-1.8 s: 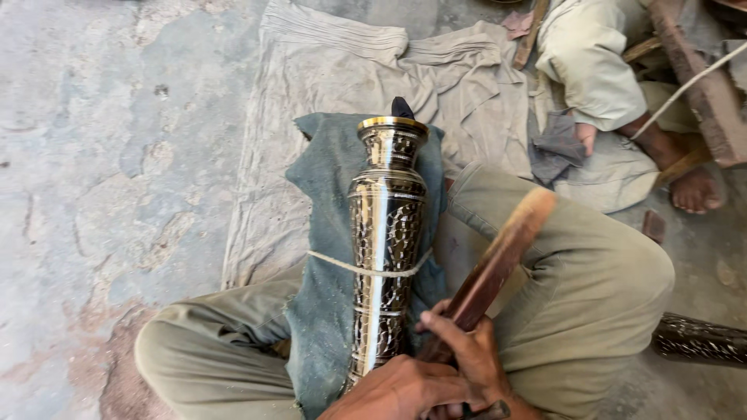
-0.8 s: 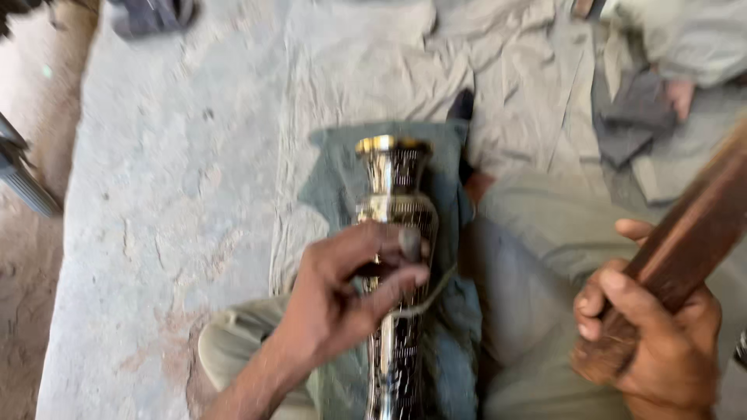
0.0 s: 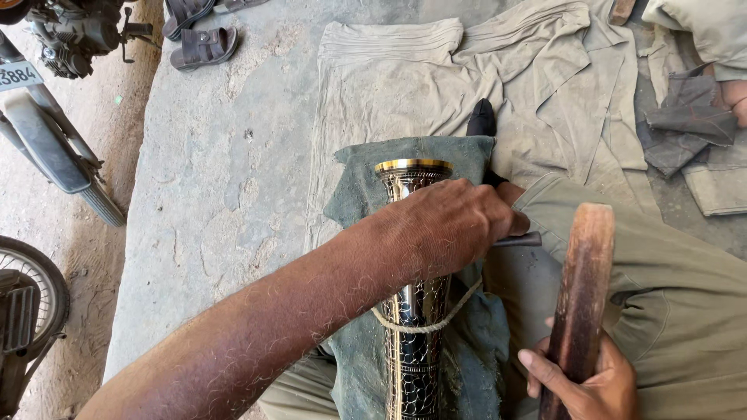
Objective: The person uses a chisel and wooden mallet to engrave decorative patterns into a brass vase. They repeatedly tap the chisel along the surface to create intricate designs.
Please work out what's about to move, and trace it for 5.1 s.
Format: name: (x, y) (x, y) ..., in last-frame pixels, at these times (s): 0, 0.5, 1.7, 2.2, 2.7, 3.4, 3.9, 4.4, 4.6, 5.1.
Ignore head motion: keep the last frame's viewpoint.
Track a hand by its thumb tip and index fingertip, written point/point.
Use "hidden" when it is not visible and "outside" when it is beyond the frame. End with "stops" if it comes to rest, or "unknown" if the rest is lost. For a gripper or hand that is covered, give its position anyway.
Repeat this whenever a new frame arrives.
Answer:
wooden mallet stick: (581, 309) (601, 321) (601, 317) (619, 268) (585, 138) outside (682, 315) (600, 325) (617, 310) (719, 273)
small metal chisel: (511, 240) (522, 254) (517, 251) (501, 223) (465, 204) (479, 191) (512, 235) (531, 280) (533, 272) (513, 223)
left hand: (486, 236)/(490, 225) (505, 229)/(519, 240) (500, 225)/(520, 240) (473, 216)/(508, 196) (459, 227)/(466, 191) (466, 221)/(482, 184) (493, 244)/(531, 220) (522, 251)/(542, 262) (524, 242)/(544, 254) (494, 234)/(534, 206)
right hand: (533, 360)/(553, 329) (539, 375)/(554, 352) (572, 378)/(586, 360) (606, 327)/(617, 306) (629, 241)/(634, 203) (656, 249)/(678, 225) (581, 359)/(606, 328) (553, 342)/(576, 336) (559, 341)/(581, 334) (636, 314)/(655, 303)

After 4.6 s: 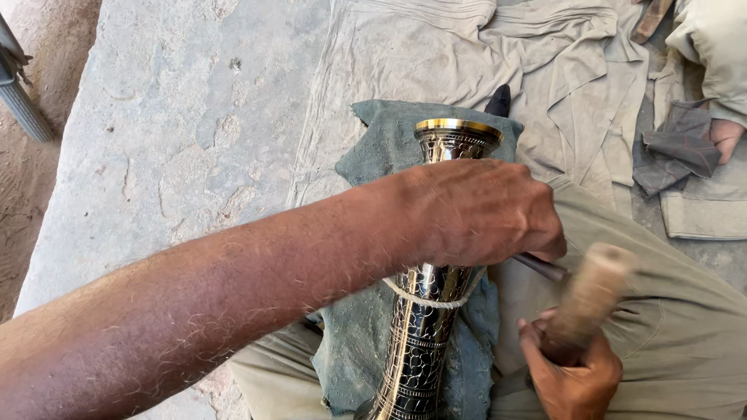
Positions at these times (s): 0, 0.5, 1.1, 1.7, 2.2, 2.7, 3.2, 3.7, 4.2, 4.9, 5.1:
wooden mallet stick: (584, 309) (693, 289) (638, 161) (632, 117) (675, 286) (608, 321) (585, 341) (626, 314) (622, 316) (730, 64) (700, 78)
small metal chisel: (537, 265) (533, 214) (516, 190) (467, 171) (534, 214) (537, 253) (540, 280) (540, 236) (532, 236) (474, 174) (480, 167)
left hand: (536, 235)/(549, 250) (512, 222)/(559, 201) (495, 219)/(505, 182) (475, 207)/(467, 158) (511, 194)/(560, 181) (536, 220)/(569, 234) (534, 261)/(560, 266) (518, 238)/(579, 219) (519, 235)/(554, 220) (476, 206)/(476, 159) (483, 202)/(488, 150)
right hand: (526, 331)/(548, 327) (610, 316)/(630, 308) (635, 250)/(653, 232) (673, 206)/(692, 157) (608, 321)/(634, 296) (552, 359)/(570, 347) (537, 349)/(571, 344) (562, 361)/(587, 333) (562, 359)/(585, 334) (672, 204)/(682, 146) (675, 190)/(697, 126)

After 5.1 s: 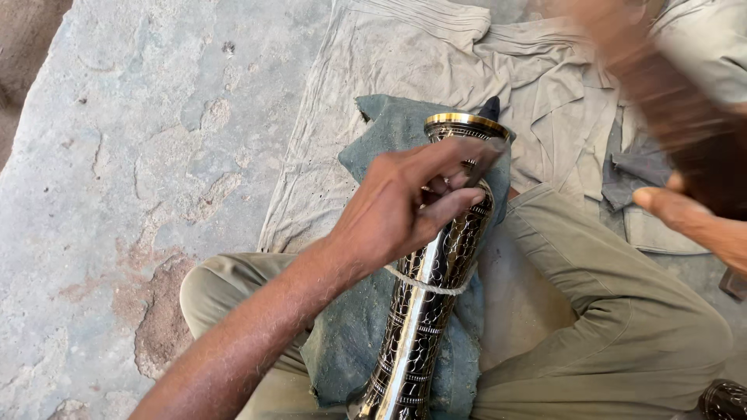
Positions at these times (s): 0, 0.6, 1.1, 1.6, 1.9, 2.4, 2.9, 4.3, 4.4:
wooden mallet stick: (671, 103) (670, 226) (588, 108) (619, 76) (597, 88) (708, 119) (601, 178) (561, 385) (597, 370)
small metal chisel: (481, 166) (507, 194) (443, 167) (434, 166) (432, 169) (470, 169) (431, 204) (402, 332) (407, 281)
left hand: (481, 199)/(490, 149) (483, 213)/(511, 174) (451, 197)/(442, 148) (449, 192)/(429, 159) (449, 192)/(431, 161) (465, 199)/(464, 159) (450, 220)/(435, 186) (407, 366)/(408, 352) (415, 315)/(421, 294)
right hand: (646, 202)/(665, 146) (608, 302)/(613, 288) (617, 193)/(619, 169) (617, 171)/(614, 139) (623, 181)/(616, 145) (624, 172)/(619, 136) (653, 248)/(666, 197) (560, 419)/(578, 393) (553, 401)/(577, 377)

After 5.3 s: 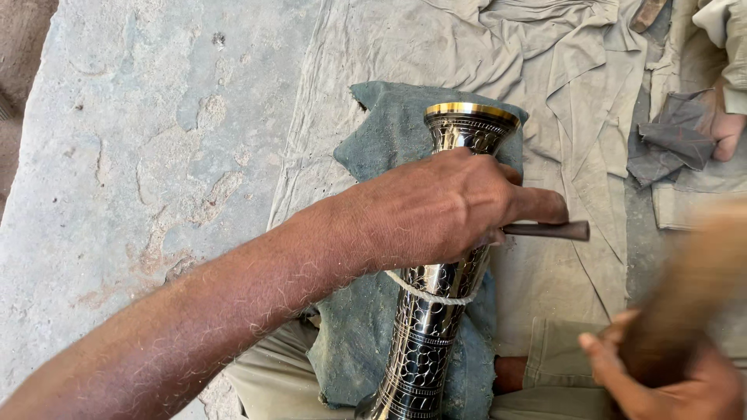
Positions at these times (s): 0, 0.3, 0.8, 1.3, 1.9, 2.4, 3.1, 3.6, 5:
wooden mallet stick: (677, 303) (649, 344) (670, 383) (684, 332) (704, 366) (679, 56) (734, 324) (630, 284) (662, 79)
small metal chisel: (543, 230) (545, 262) (544, 283) (545, 243) (525, 207) (463, 171) (525, 206) (540, 239) (478, 186)
left hand: (513, 207)/(569, 204) (533, 226)/(573, 245) (559, 254)/(577, 277) (508, 248)/(584, 227) (502, 232)/(531, 185) (466, 212)/(461, 156) (498, 231)/(527, 179) (507, 221)/(560, 213) (475, 223)/(475, 168)
right hand: (590, 344)/(617, 325) (558, 351)/(583, 343) (558, 343)/(567, 340) (581, 359)/(615, 334) (668, 307)/(693, 324) (646, 154)/(682, 154) (659, 202)/(697, 199) (606, 354)/(627, 311) (659, 192)/(684, 171)

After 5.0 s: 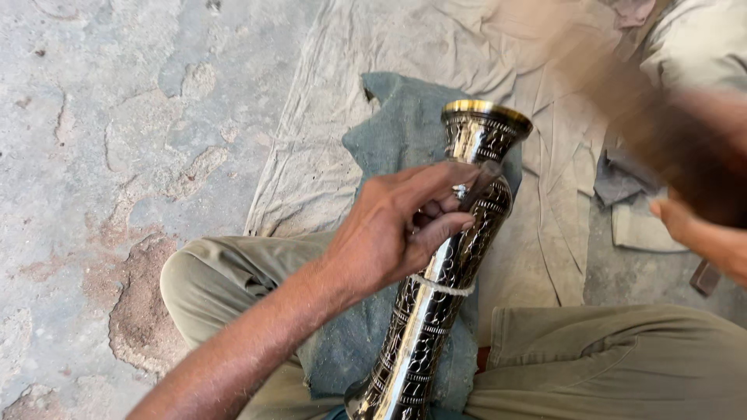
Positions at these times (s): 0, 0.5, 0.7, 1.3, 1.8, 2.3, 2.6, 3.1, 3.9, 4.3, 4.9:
wooden mallet stick: (636, 111) (578, 65) (618, 80) (660, 241) (633, 322) (683, 331) (687, 337) (652, 104) (681, 185) (655, 286) (654, 301)
small metal chisel: (479, 187) (423, 190) (447, 187) (521, 216) (532, 259) (513, 205) (508, 210) (466, 191) (486, 195) (518, 235) (505, 206)
left hand: (471, 221)/(477, 170) (444, 214)/(423, 175) (462, 220)/(457, 168) (492, 237)/(522, 196) (503, 254)/(553, 244) (494, 236)/(522, 193) (486, 238)/(516, 194) (465, 230)/(468, 176) (474, 229)/(485, 172) (499, 251)/(533, 215) (484, 238)/(511, 191)
right hand: (623, 211)/(645, 194) (603, 176)/(625, 153) (605, 170)/(629, 144) (601, 315)/(621, 289) (570, 362)/(602, 340) (591, 347)/(622, 315) (621, 337)/(639, 303) (612, 221)/(624, 186) (619, 223)/(630, 196) (588, 349)/(610, 312) (585, 366)/(606, 348)

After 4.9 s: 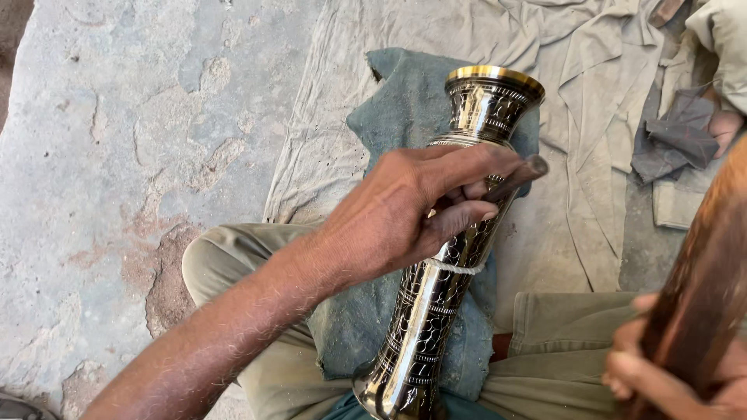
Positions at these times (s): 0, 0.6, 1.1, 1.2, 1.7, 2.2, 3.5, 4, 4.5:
wooden mallet stick: (700, 286) (644, 132) (675, 76) (591, 160) (642, 145) (689, 130) (492, 370) (473, 350) (454, 349)
small metal chisel: (516, 180) (505, 185) (473, 184) (466, 188) (461, 178) (501, 191) (369, 177) (382, 240) (379, 316)
engraved brass vase: (453, 240) (453, 240) (453, 240) (453, 240) (453, 240) (453, 240) (453, 240) (435, 230) (416, 215)
left hand: (493, 215)/(521, 162) (490, 210)/(503, 165) (471, 218)/(472, 165) (467, 218)/(464, 166) (469, 213)/(458, 162) (496, 223)/(508, 172) (375, 214)/(373, 167) (387, 265)/(382, 228) (373, 330)/(383, 307)
right hand: (619, 355)/(643, 337) (652, 210)/(674, 213) (658, 184)/(661, 129) (659, 170)/(659, 109) (665, 182)/(674, 127) (628, 273)/(649, 220) (518, 401)/(528, 371) (395, 396)/(370, 377) (389, 384)/(366, 355)

